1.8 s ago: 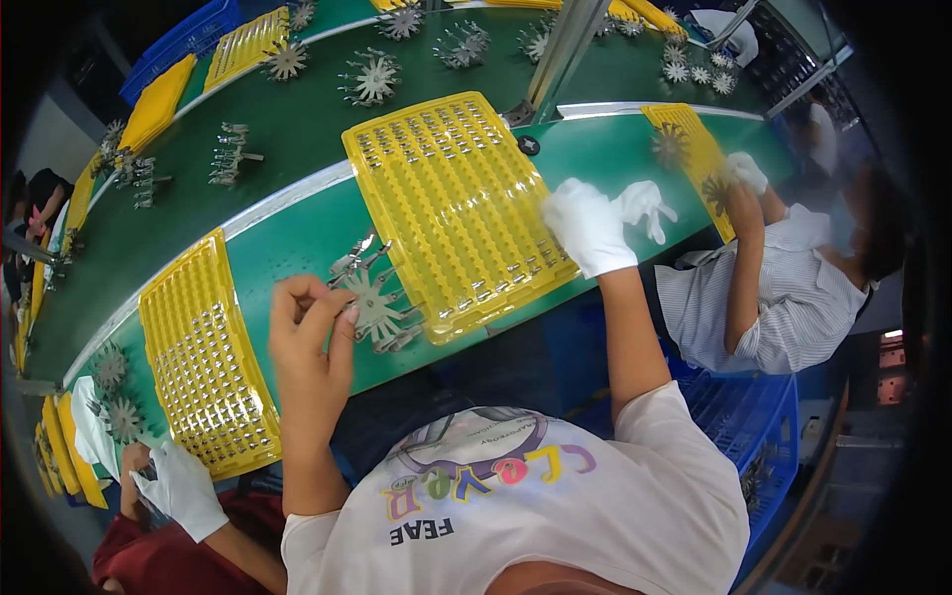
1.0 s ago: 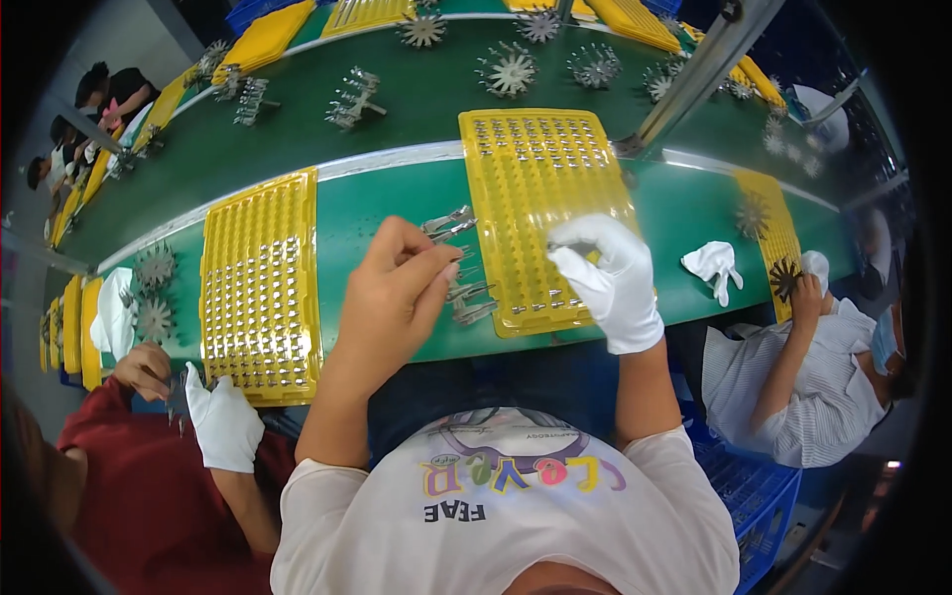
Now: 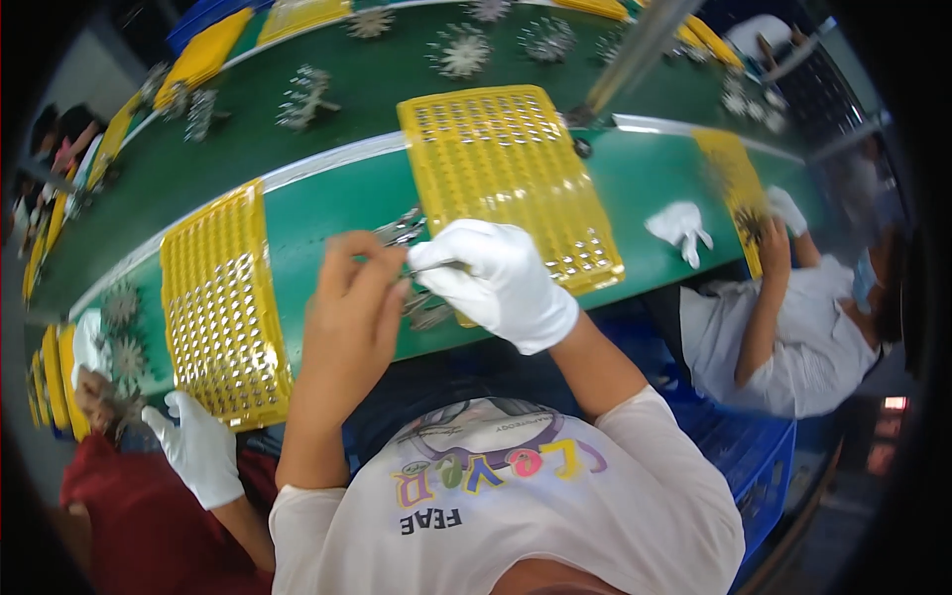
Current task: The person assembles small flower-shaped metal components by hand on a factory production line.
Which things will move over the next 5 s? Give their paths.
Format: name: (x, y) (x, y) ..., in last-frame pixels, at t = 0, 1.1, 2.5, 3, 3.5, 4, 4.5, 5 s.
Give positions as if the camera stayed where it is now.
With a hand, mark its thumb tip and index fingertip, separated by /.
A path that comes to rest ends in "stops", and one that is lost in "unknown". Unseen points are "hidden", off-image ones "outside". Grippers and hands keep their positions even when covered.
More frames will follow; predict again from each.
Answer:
flower-shaped metal holder with prongs: (415, 274) (414, 274) (434, 267) (419, 280) (410, 266) (421, 297) (418, 293) (423, 274)
small shiny metal piece: hidden hidden hidden hidden hidden (443, 256) (428, 271) (417, 265)
left hand: (401, 283)/(401, 262) (393, 278)/(398, 258) (407, 291)/(405, 259) (387, 290)/(390, 272) (381, 253)/(391, 237) (408, 284)/(418, 270) (407, 286)/(408, 276) (414, 307)/(411, 278)
right hand: (426, 275)/(424, 263) (602, 241)/(602, 240) (444, 267)/(445, 254) (594, 223)/(593, 214) (607, 228)/(607, 223) (465, 260)/(455, 245) (449, 274)/(439, 261) (439, 269)/(432, 253)

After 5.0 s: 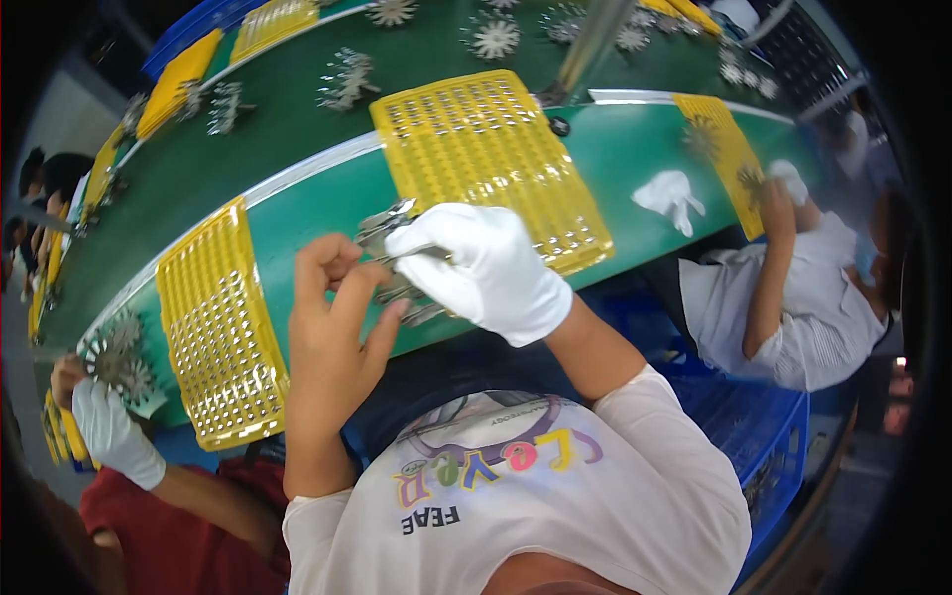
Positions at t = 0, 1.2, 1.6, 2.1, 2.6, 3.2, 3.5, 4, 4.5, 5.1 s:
flower-shaped metal holder with prongs: (397, 268) (370, 275) (370, 267) (354, 279) (380, 281) (383, 282) (392, 268) (388, 284) (385, 265) (395, 271)
left hand: (393, 301)/(385, 272) (357, 291)/(348, 277) (367, 269)/(354, 264) (347, 285)/(345, 267) (375, 283)/(379, 268) (376, 285)/(378, 271) (390, 282)/(383, 256) (362, 300)/(364, 279) (366, 261)/(361, 245) (384, 278)/(380, 271)
right hand: (412, 261)/(402, 246) (589, 201)/(588, 195) (534, 214)/(530, 205) (435, 270)/(427, 256) (421, 268)/(410, 251) (407, 275)/(401, 264) (408, 261)/(404, 249) (555, 220)/(557, 215) (597, 208)/(599, 207) (431, 247)/(422, 233)

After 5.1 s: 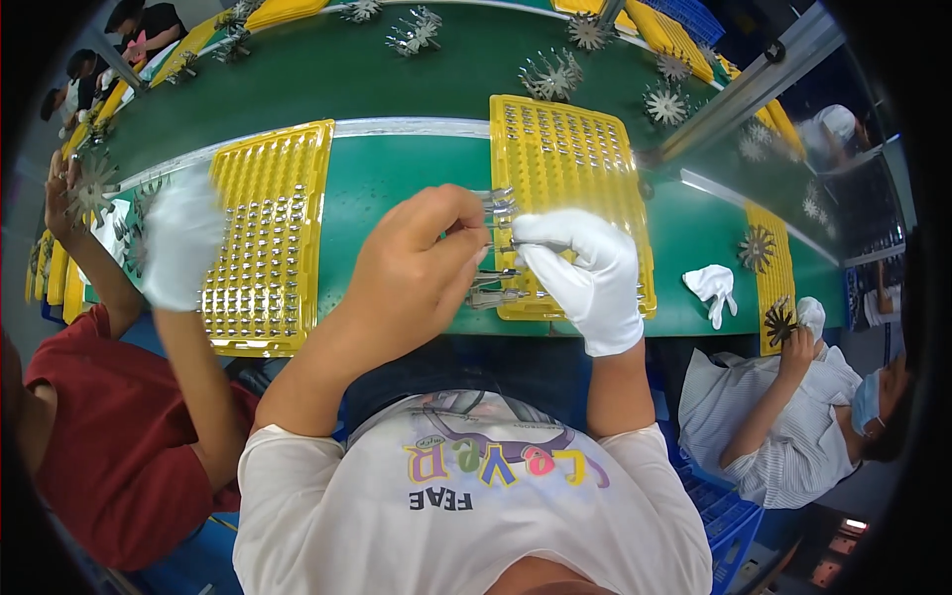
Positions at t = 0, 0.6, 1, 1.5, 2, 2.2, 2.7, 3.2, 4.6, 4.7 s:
flower-shaped metal holder with prongs: (491, 253) (484, 252) (477, 250) (400, 210) (421, 223) (433, 229) (470, 241) (471, 242) (450, 234) (448, 232)
small shiny metal piece: (513, 245) (483, 241) hidden hidden hidden hidden hidden hidden hidden hidden
small shiny metal piece: hidden hidden hidden hidden hidden hidden (507, 228) (488, 237) hidden hidden
left hand: (477, 255)/(477, 247) (466, 277)/(473, 248) (460, 268)/(467, 251) (387, 219)/(391, 206) (403, 224)/(410, 206) (413, 230)/(421, 212) (447, 242)/(463, 227) (464, 248)/(469, 234) (448, 226)/(438, 225) (448, 227)/(433, 224)
right hand: (526, 246)/(524, 230) (503, 247)/(505, 233) (503, 248)/(493, 217) (581, 168)/(583, 162) (584, 159)/(587, 159) (593, 159)/(596, 159) (514, 232)/(516, 214) (501, 240)/(501, 227) (596, 148)/(595, 141) (584, 158)/(581, 156)

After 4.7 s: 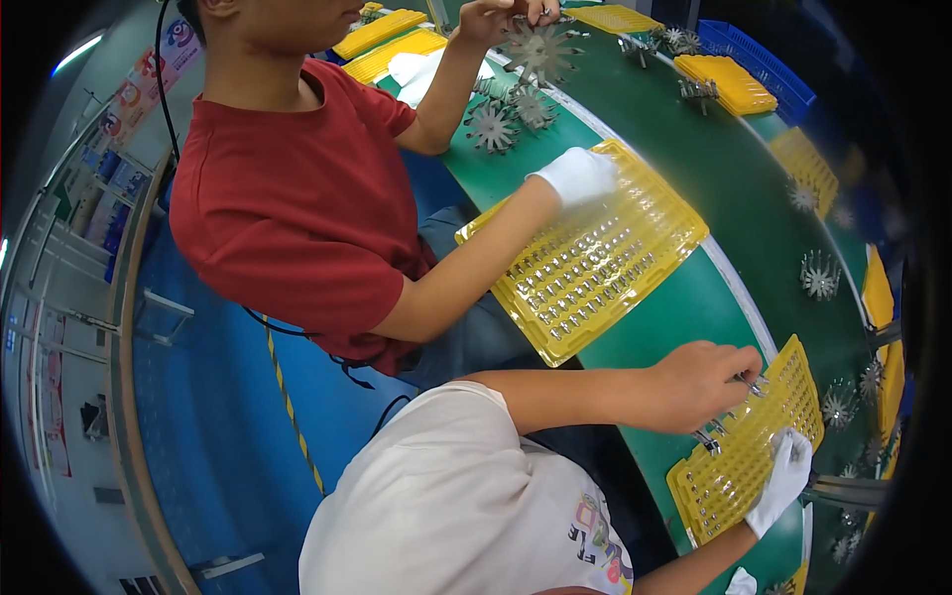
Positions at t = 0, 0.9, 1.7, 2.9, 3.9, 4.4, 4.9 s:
flower-shaped metal holder with prongs: (723, 411) (749, 430) (739, 441) (747, 399) (759, 413) (843, 273) (810, 239)
left hand: (724, 407)/(724, 397) (722, 423)/(727, 416) (712, 431)/(726, 430) (712, 392)/(725, 386) (724, 398)/(731, 394) (756, 191)/(751, 192) (745, 210)/(745, 212)
right hand: (787, 437)/(786, 433) (741, 457)/(752, 445) (723, 451)/(734, 443) (788, 407)/(791, 408) (731, 419)/(742, 409) (719, 486)/(726, 478) (707, 509)/(713, 504)

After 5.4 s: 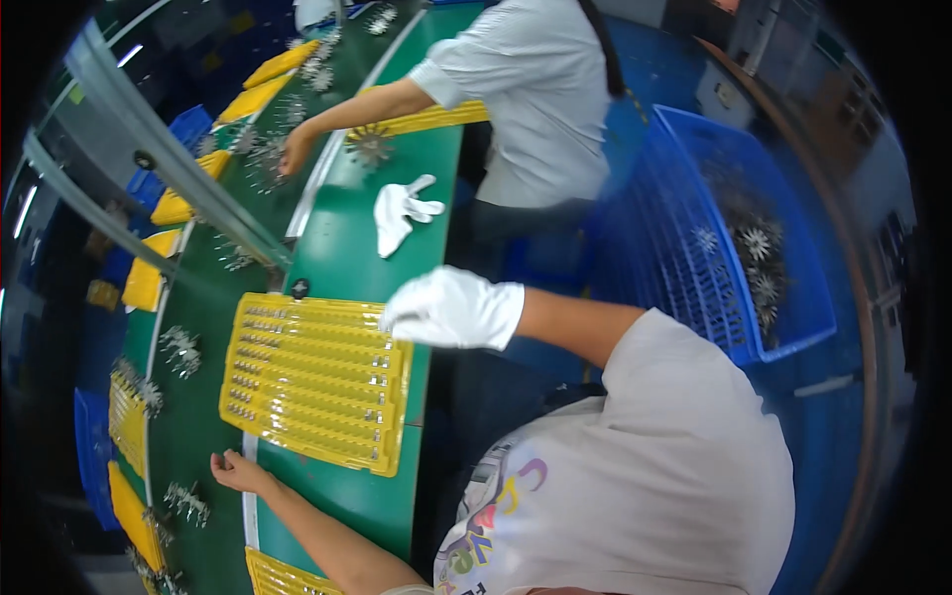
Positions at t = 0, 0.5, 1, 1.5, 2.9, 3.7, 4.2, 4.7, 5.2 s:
flower-shaped metal holder with prongs: hidden hidden hidden hidden hidden (708, 122) (371, 386) (307, 512) (333, 507)
left hand: (224, 450)/(211, 454) (205, 479)/(198, 475) (218, 456)/(214, 454) (207, 491)/(199, 490) (229, 477)/(221, 476) (224, 479)/(215, 476) (375, 446)/(346, 424) (311, 528)/(299, 521) (332, 529)/(320, 520)
right hand: (399, 334)/(391, 326) (705, 176)/(703, 173) (722, 266)/(721, 265) (644, 223)/(650, 215) (659, 184)/(669, 179) (717, 134)/(706, 128) (378, 360)/(379, 362) (357, 359)/(349, 353) (379, 369)/(382, 364)

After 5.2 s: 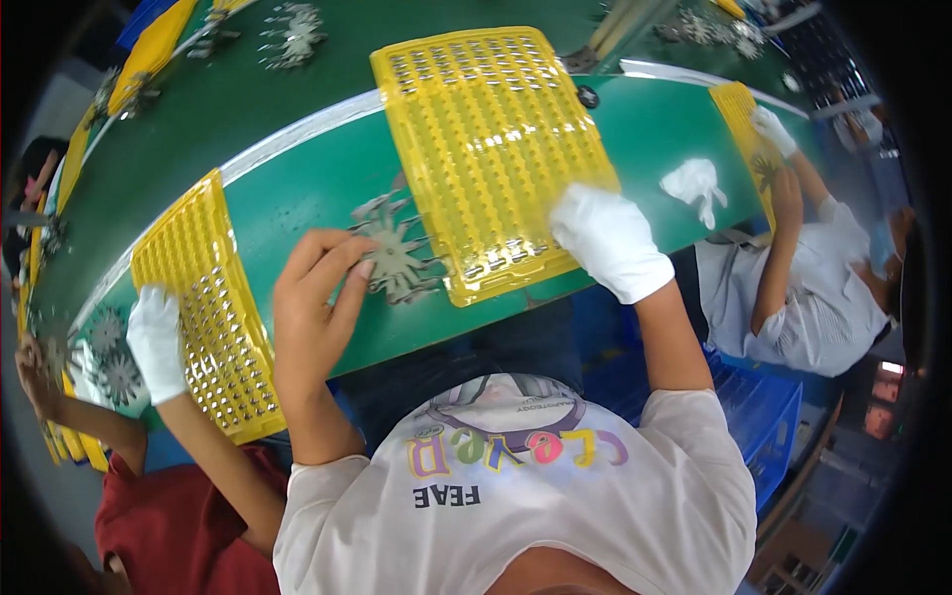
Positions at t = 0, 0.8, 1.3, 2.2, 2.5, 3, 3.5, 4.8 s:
flower-shaped metal holder with prongs: (391, 248) (414, 279) (421, 274) (389, 278) (369, 276) (403, 276) (418, 285) (380, 257)
small shiny metal piece: hidden (451, 266) (444, 278) (393, 233) (369, 230) (393, 230) (421, 242) hidden
small shiny metal piece: hidden hidden hidden hidden hidden (500, 242) (445, 271) (380, 216)
left hand: (357, 260)/(363, 240) (411, 292)/(417, 276) (425, 292)/(430, 274) (366, 277)/(374, 257) (351, 279)/(351, 260) (390, 279)/(391, 267) (410, 294)/(418, 280) (380, 275)/(363, 264)
right hand: (564, 225)/(571, 227) (462, 268)/(458, 254) (456, 279)/(454, 269) (517, 248)/(519, 243) (531, 237)/(532, 234) (509, 246)/(502, 235) (461, 270)/(456, 261) (492, 287)/(491, 257)

